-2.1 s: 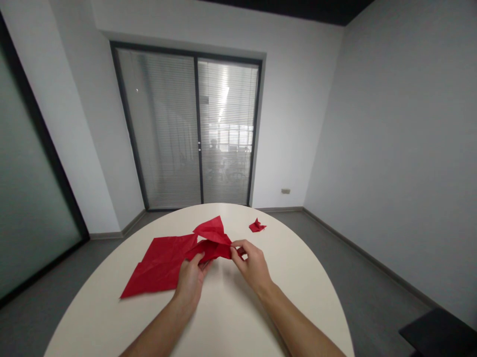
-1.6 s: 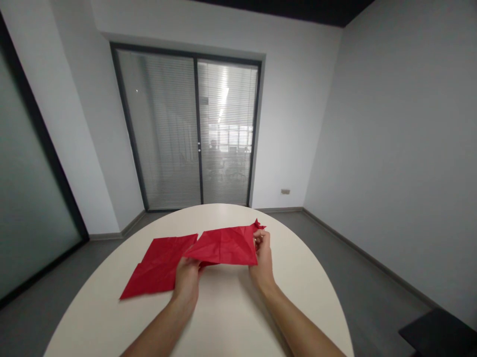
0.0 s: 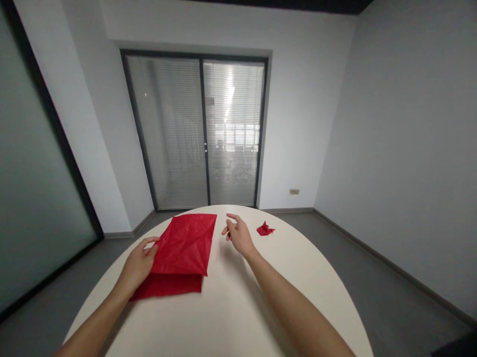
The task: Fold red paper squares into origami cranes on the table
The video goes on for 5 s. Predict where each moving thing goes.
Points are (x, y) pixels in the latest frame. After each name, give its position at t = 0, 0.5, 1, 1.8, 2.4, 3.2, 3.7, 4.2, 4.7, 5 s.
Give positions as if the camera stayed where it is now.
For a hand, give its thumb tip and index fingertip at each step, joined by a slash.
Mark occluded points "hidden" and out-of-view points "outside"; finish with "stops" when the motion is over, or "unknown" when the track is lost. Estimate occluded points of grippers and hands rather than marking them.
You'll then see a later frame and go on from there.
creased red paper square: (186, 245) (174, 262) (169, 272) stops
red origami paper: (265, 230) (258, 229) (250, 237) (227, 262) (227, 264) (233, 267) (238, 274) (239, 287) (232, 286) (233, 285)
left hand: (161, 245)/(162, 240) (161, 261)/(161, 255) (233, 266)/(226, 252) (231, 266)/(234, 277) (233, 266)/(230, 258) (231, 268)/(226, 249) (236, 280)/(238, 268) (238, 276)/(236, 275) (234, 273)/(226, 274) (239, 280)/(233, 271)
right hand: (229, 219)/(227, 215) (257, 232)/(257, 233) unknown

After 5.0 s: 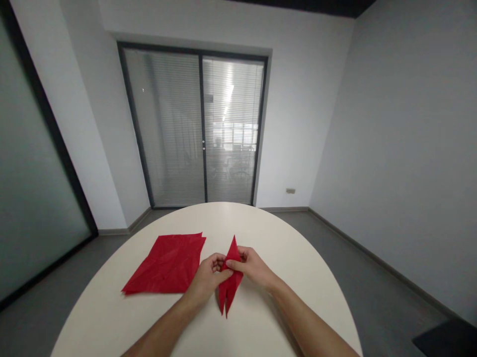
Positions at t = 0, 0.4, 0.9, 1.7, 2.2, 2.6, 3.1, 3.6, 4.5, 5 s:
red origami paper: (230, 275) (227, 263) (230, 266) (223, 251) (225, 249) (233, 246) (230, 270) (234, 266) (228, 274) (227, 274)
left hand: (236, 271)/(230, 263) (232, 261)/(225, 262) (230, 258)/(229, 255) (221, 253)/(221, 239) (221, 253)/(222, 246) (219, 256)/(218, 246) (227, 259)/(223, 260) (221, 253)/(221, 265) (227, 265)/(224, 264) (227, 268)/(227, 261)
right hand: (227, 263)/(224, 261) (232, 257)/(231, 258) (233, 253)/(233, 245) (225, 269)/(222, 256) (234, 251)/(229, 248) (242, 245)/(241, 235) (232, 263)/(231, 249) (234, 254)/(235, 252) (238, 279)/(228, 254) (230, 266)/(227, 252)

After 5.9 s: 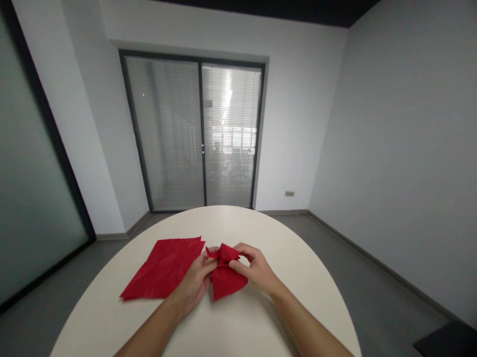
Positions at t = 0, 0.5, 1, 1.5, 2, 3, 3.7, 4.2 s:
red origami paper: (226, 271) (230, 265) (234, 268) (228, 260) (224, 250) (220, 245) (219, 253) (222, 269)
left hand: (222, 262)/(221, 251) (224, 261)/(224, 251) (224, 263)/(223, 260) (219, 252)/(219, 250) (220, 262)/(217, 257) (216, 256)/(216, 257) (220, 265)/(221, 264) (220, 266)/(222, 265)
right hand: (229, 262)/(229, 260) (237, 246)/(241, 249) (238, 245)/(243, 248) (238, 246)/(239, 242) (226, 253)/(227, 250) (232, 252)/(236, 248) (229, 263)/(223, 260) (228, 262)/(220, 264)

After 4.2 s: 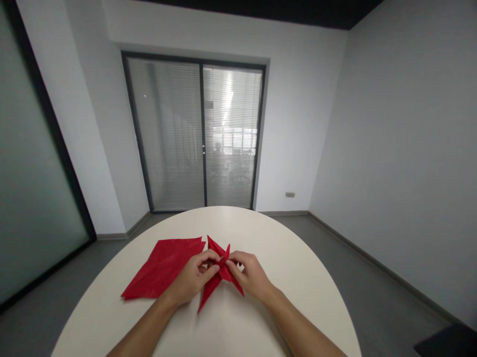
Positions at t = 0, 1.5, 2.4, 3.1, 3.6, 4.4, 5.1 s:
red origami paper: (221, 269) (228, 271) (232, 276) (229, 262) (228, 260) (234, 263) (235, 261)
left hand: (220, 266)/(222, 265) (228, 270)/(226, 271) (231, 271)/(235, 273) (224, 261)/(224, 257) (226, 265)/(222, 265) (218, 261)/(220, 254) (207, 252)/(209, 252)
right hand: (228, 263)/(220, 264) (224, 266)/(229, 263) (227, 267)/(230, 265) (232, 255)/(231, 254) (233, 270)/(232, 261) (242, 245)/(243, 247) (243, 245)/(245, 246)

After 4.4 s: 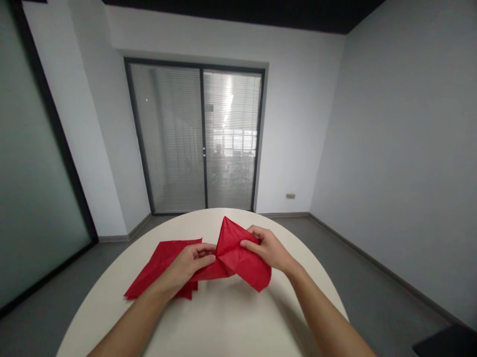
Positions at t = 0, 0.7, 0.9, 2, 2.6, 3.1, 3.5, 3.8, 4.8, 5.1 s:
red origami paper: (234, 256) (235, 254) (232, 262) hidden (177, 266) (177, 266) (177, 266) (177, 266) (174, 259) (174, 260)
left hand: (219, 256)/(221, 250) (209, 247)/(210, 249) (201, 242)/(203, 244) unknown
right hand: (241, 241)/(243, 243) (242, 241)/(245, 242) (241, 249)/(244, 244) (208, 274)/(202, 255) (238, 267)/(241, 252) (239, 270)/(240, 252) unknown

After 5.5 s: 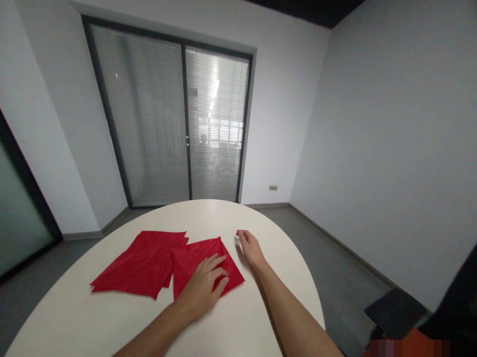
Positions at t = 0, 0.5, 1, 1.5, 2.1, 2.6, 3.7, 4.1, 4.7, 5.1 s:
red origami paper: (204, 268) (214, 275) (212, 269) (210, 262) (211, 258) (211, 257) (206, 253) (208, 258) stops
left hand: (226, 276)/(229, 276) (210, 269)/(212, 254) (205, 266)/(210, 253) (204, 293)/(207, 260) (203, 291)/(205, 260) (197, 283)/(204, 262) (194, 255)/(189, 238) (202, 262)/(207, 244) (205, 270)/(214, 255) (209, 272)/(215, 266)
right hand: (241, 231)/(235, 231) (211, 258)/(213, 247) (213, 261)/(212, 247) (218, 294)/(214, 255) (225, 285)/(220, 260) (233, 272)/(226, 267) (219, 254)/(218, 239) (210, 275)/(204, 256) (215, 275)/(214, 251) (222, 273)/(219, 254)

